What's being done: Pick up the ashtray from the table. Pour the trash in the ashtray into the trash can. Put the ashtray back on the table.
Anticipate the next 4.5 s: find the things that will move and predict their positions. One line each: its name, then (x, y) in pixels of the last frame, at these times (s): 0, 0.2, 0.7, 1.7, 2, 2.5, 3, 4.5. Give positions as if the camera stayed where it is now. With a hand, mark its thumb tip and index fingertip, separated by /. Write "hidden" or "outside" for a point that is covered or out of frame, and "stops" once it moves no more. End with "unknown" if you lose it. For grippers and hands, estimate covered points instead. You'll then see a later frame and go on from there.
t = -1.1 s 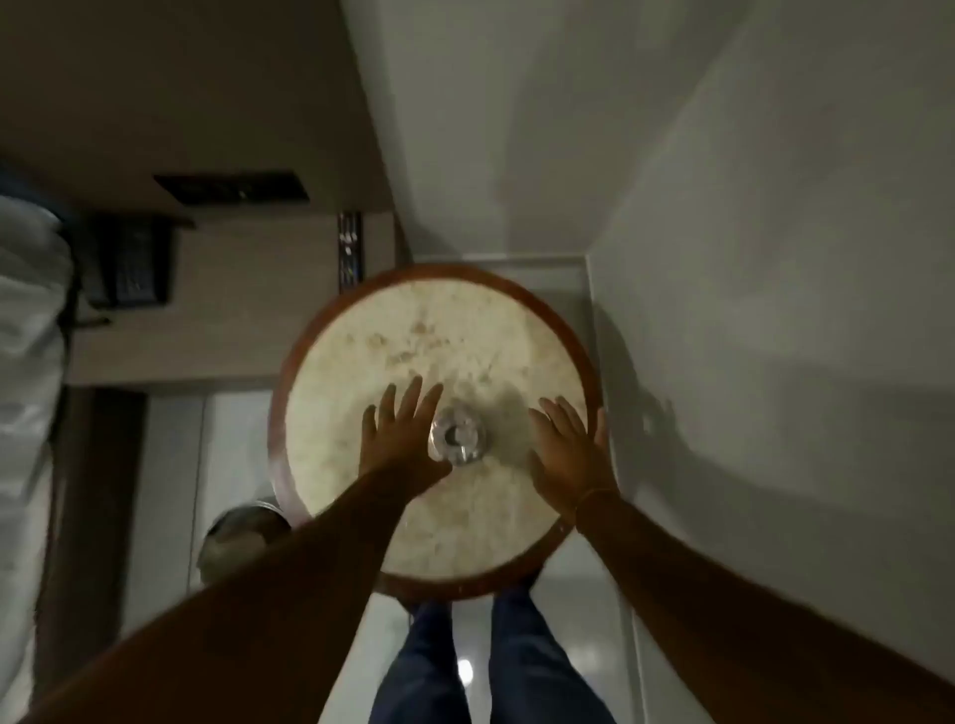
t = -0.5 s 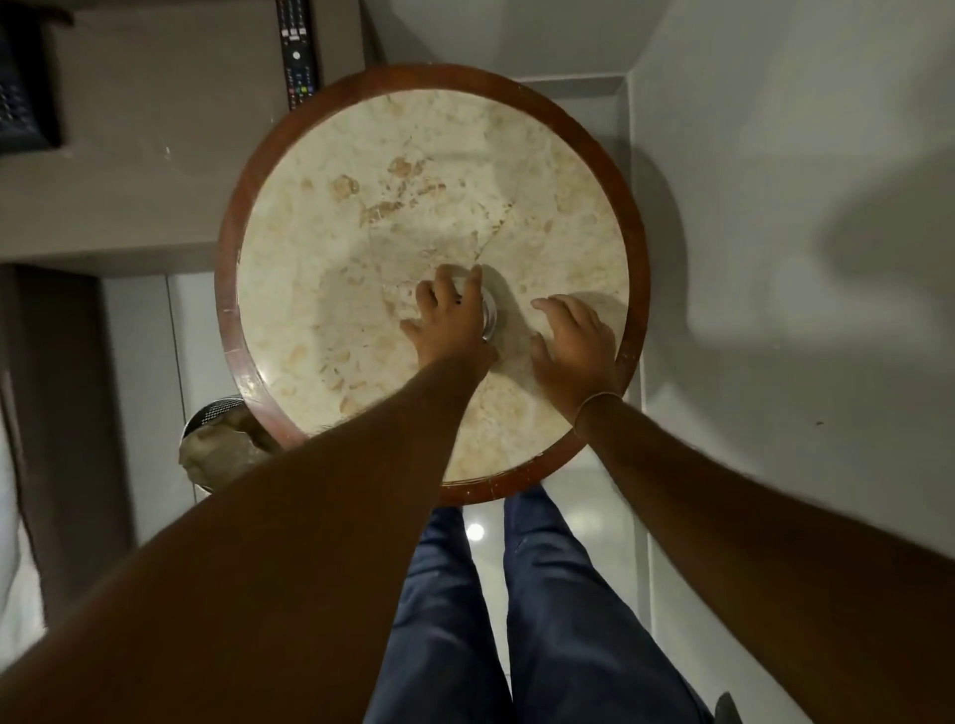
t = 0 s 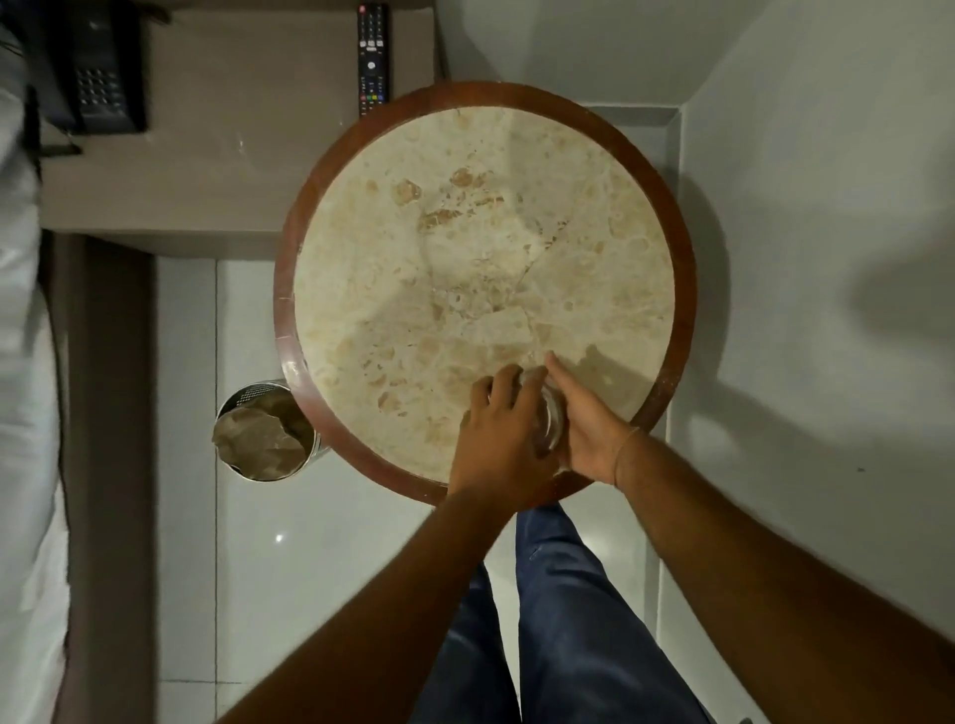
steel ashtray bowl: (537, 415) (500, 450) (330, 466) (179, 481) (190, 487) (119, 498) (200, 479) (505, 312)
ring-shaped steel ashtray lid: (528, 412) (488, 449) (239, 558) (272, 614) (270, 614) (273, 606) (254, 600) (498, 310)
left hand: (563, 450)/(538, 368) (534, 480)/(494, 397) (288, 545)/(213, 520) (280, 596)/(247, 610) (278, 596)/(248, 609) (280, 586)/(249, 601) (257, 580)/(232, 598) (526, 348)/(506, 275)
right hand: (537, 353)/(500, 388) (492, 386)/(459, 428) (313, 418)/(302, 452) (180, 510)/(163, 462) (185, 513)/(162, 459) (124, 528)/(94, 475) (215, 510)/(196, 483) (596, 339)/(561, 347)

